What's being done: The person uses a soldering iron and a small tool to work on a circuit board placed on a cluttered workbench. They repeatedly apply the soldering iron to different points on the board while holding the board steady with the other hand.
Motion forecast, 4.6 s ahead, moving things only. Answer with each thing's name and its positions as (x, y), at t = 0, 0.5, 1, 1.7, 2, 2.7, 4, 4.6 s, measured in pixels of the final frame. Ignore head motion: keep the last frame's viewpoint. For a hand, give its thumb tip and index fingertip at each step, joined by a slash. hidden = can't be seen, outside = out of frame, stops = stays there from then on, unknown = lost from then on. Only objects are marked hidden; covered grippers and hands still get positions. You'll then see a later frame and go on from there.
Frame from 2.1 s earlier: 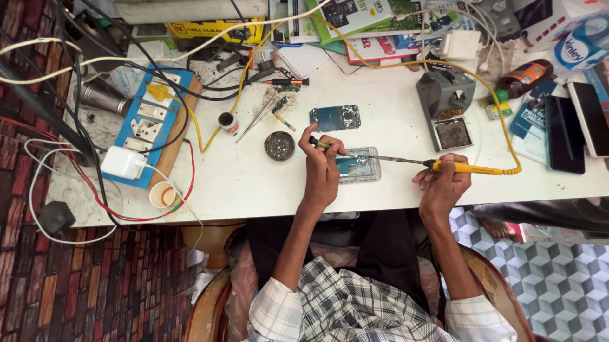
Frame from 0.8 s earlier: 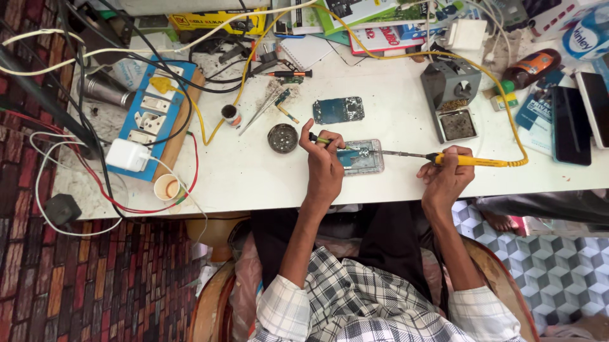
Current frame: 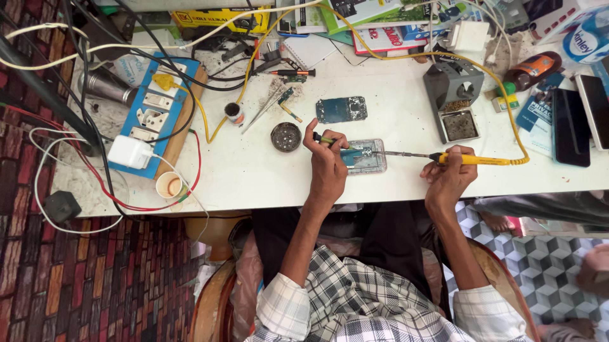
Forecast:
yellow soldering iron: (454, 159) (451, 161) (445, 159) (446, 161) (446, 162) (442, 155) (464, 153) (450, 154)
right hand: (458, 146)/(449, 154) (452, 150)/(448, 156) (444, 146)/(440, 152) (445, 149)/(440, 154) (444, 149)/(440, 155) (439, 139)/(438, 154) (466, 142)/(458, 153) (457, 143)/(445, 151)

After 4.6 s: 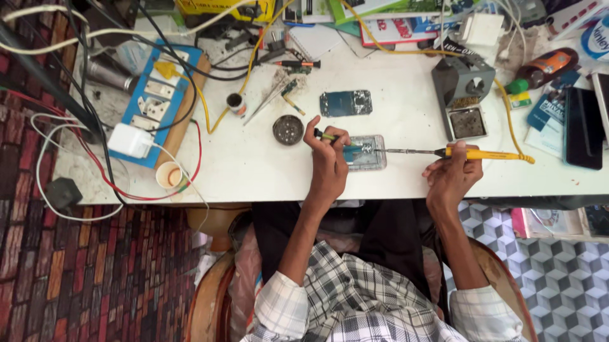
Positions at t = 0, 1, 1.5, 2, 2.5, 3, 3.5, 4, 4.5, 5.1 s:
small black and green screwdriver: (330, 138) (343, 141) (338, 139) (334, 138) stops
right hand: (464, 141)/(451, 150) (451, 142)/(442, 151) (454, 147)/(445, 154) (465, 148)/(455, 149) (467, 148)/(454, 153) (461, 142)/(446, 148) (461, 144)/(446, 154) (456, 141)/(441, 147) (453, 141)/(440, 148) (449, 147)/(438, 152)

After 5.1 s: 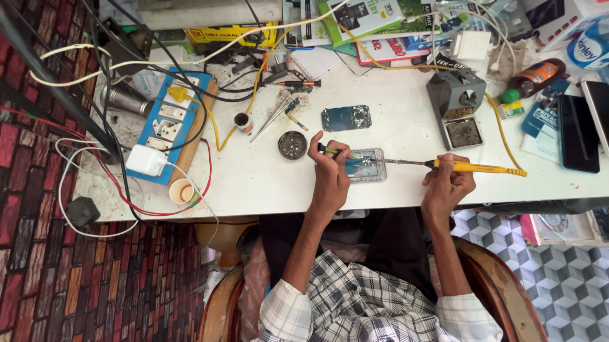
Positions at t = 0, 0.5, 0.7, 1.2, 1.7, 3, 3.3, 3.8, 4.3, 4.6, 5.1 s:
yellow soldering iron: (446, 165) (449, 165) (449, 165) (452, 164) (459, 166) (458, 166) (458, 164) (458, 164) (454, 166) (455, 165) (448, 163)
small black and green screwdriver: (333, 151) (332, 151) (332, 151) (331, 150) (328, 164) (333, 163) (332, 157) (325, 149) (336, 146) (328, 147) (331, 150)
left hand: (343, 152)/(326, 132) (340, 154)/(325, 132) (341, 152)/(325, 132) (341, 147)/(321, 129) (344, 174)/(323, 156) (347, 183)/(321, 160) (340, 178)/(324, 160) (337, 149)/(328, 138) (328, 139)/(334, 130) (321, 138)/(324, 127) (335, 143)/(334, 139)
right hand: (450, 156)/(439, 160) (455, 154)/(443, 162) (454, 155)/(442, 162) (455, 154)/(445, 160) (473, 158)/(457, 162) (474, 158)/(457, 162) (472, 156)/(455, 159) (470, 157)/(456, 160) (469, 159)/(453, 162) (470, 157)/(454, 161) (455, 152)/(443, 158)

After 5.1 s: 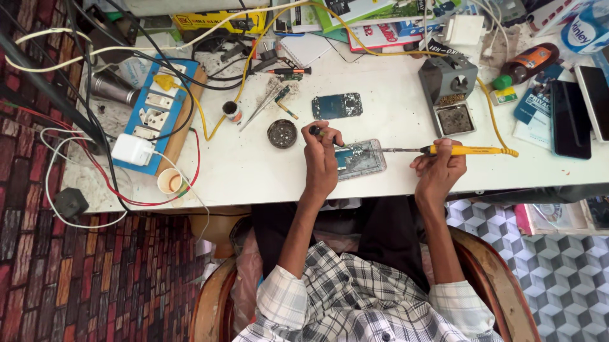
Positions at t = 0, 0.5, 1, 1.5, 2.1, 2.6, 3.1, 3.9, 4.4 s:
left hand: (329, 131)/(327, 127) (329, 132)/(327, 124) (335, 127)/(331, 111) (332, 135)/(329, 116) (335, 132)/(332, 119) (336, 133)/(332, 119) (335, 132)/(331, 121) stops

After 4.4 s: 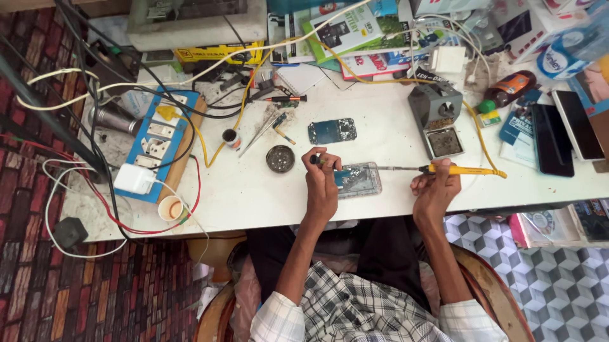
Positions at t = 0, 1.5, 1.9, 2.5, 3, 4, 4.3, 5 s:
right hand: (448, 161)/(434, 166) (438, 160)/(428, 167) (437, 161)/(428, 169) (436, 160)/(426, 168) (435, 160)/(425, 168) (431, 159)/(420, 166) (436, 160)/(427, 168) (435, 160)/(426, 168)

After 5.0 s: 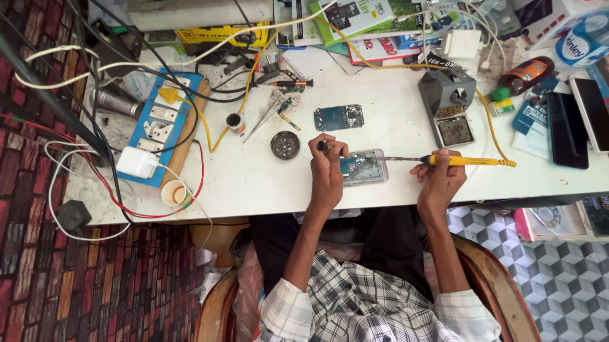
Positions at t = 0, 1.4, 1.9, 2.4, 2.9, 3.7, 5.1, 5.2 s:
left hand: (336, 147)/(334, 140) (336, 142)/(335, 135) (332, 148)/(332, 141) (332, 146)/(330, 141) (338, 146)/(337, 141) (338, 147)/(335, 147) (337, 152)/(332, 155) (337, 152)/(333, 154)

